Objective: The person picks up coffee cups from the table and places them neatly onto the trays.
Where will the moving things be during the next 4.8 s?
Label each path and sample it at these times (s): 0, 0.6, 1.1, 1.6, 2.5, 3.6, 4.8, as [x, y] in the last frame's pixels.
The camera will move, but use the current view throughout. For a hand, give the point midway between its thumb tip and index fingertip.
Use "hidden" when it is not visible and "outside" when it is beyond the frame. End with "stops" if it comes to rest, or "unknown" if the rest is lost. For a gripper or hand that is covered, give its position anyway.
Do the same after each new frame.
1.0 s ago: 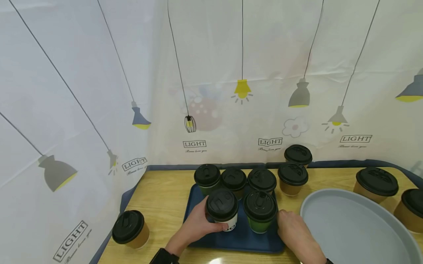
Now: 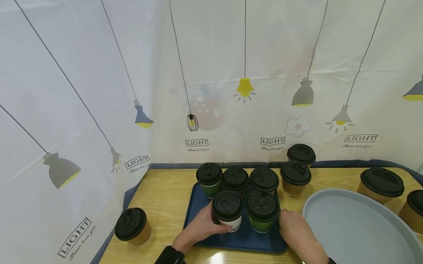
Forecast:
brown paper cup with black lid: [133, 227] [133, 227] [133, 227] [133, 227] [133, 227] [141, 222] [172, 206]
left hand: [231, 207] [223, 202] [201, 190] [175, 178] [109, 197] [145, 210] [176, 196]

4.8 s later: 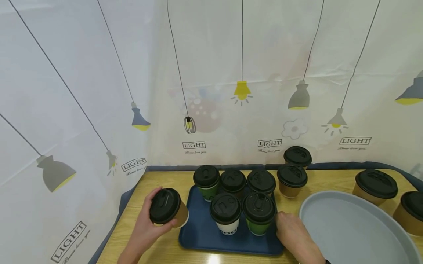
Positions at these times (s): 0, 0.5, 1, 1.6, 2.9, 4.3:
white paper cup with black lid: [226, 213] [226, 213] [226, 213] [226, 213] [217, 212] [182, 200]
brown paper cup with black lid: [169, 209] [187, 211] [191, 214] [193, 215] [185, 214] [154, 204]
blue rectangular tray: [232, 220] [232, 220] [232, 220] [232, 220] [222, 217] [189, 206]
left hand: [173, 199] [189, 202] [195, 204] [187, 201] [176, 222] [148, 213]
right hand: [278, 221] [278, 222] [278, 221] [278, 221] [269, 221] [234, 208]

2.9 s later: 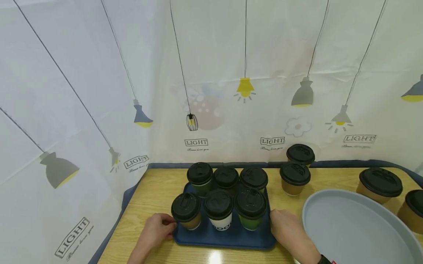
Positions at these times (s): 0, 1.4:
white paper cup with black lid: [219, 210] [185, 197]
brown paper cup with black lid: [187, 211] [156, 201]
blue rectangular tray: [225, 215] [191, 203]
left hand: [178, 220] [150, 210]
right hand: [271, 219] [236, 205]

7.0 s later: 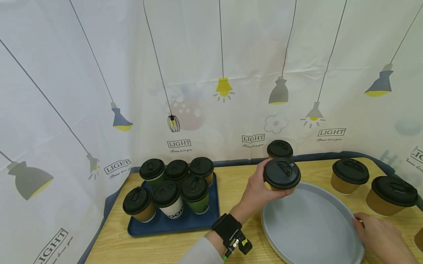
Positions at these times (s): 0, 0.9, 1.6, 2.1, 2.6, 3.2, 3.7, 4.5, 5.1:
round gray tray: [312, 225] [312, 225] [310, 224] [295, 221] [291, 220] stops
brown paper cup with black lid: [281, 177] [285, 196] [282, 196] [267, 194] stops
brown paper cup with black lid: [280, 152] [280, 152] [280, 152] [280, 152] [280, 152] [280, 152] [277, 154] [278, 153] [292, 155]
left hand: [279, 173] [280, 188] [263, 198] [250, 197] [246, 197] stops

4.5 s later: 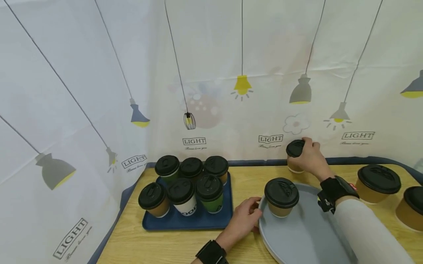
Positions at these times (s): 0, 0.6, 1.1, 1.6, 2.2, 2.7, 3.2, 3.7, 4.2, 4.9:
brown paper cup with black lid: [281, 197] [281, 197] [281, 197] [281, 197] [281, 197] [281, 197] [281, 197] [277, 203] [276, 207] [276, 209]
brown paper cup with black lid: [297, 155] [314, 158] [322, 176] [315, 187] [311, 194] [311, 194] [314, 195] [307, 193] [302, 192] [300, 192]
right hand: [293, 147] [308, 151] [315, 168] [309, 177] [305, 184] [305, 184] [322, 186] [348, 190] [363, 192] [376, 189]

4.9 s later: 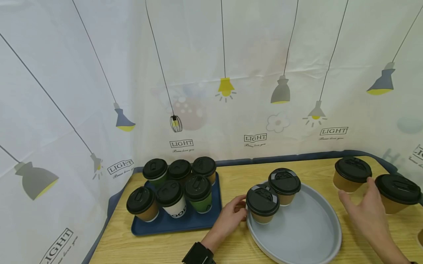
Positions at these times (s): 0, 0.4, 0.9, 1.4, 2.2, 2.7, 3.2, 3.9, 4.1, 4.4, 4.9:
brown paper cup with black lid: [351, 175] [351, 175] [347, 174] [347, 173] [342, 170] [342, 170] [333, 175] [322, 194] [320, 198] stops
right hand: [350, 179] [352, 178] [349, 175] [346, 167] [342, 165] [340, 165] [330, 170] [321, 186] [319, 189] stops

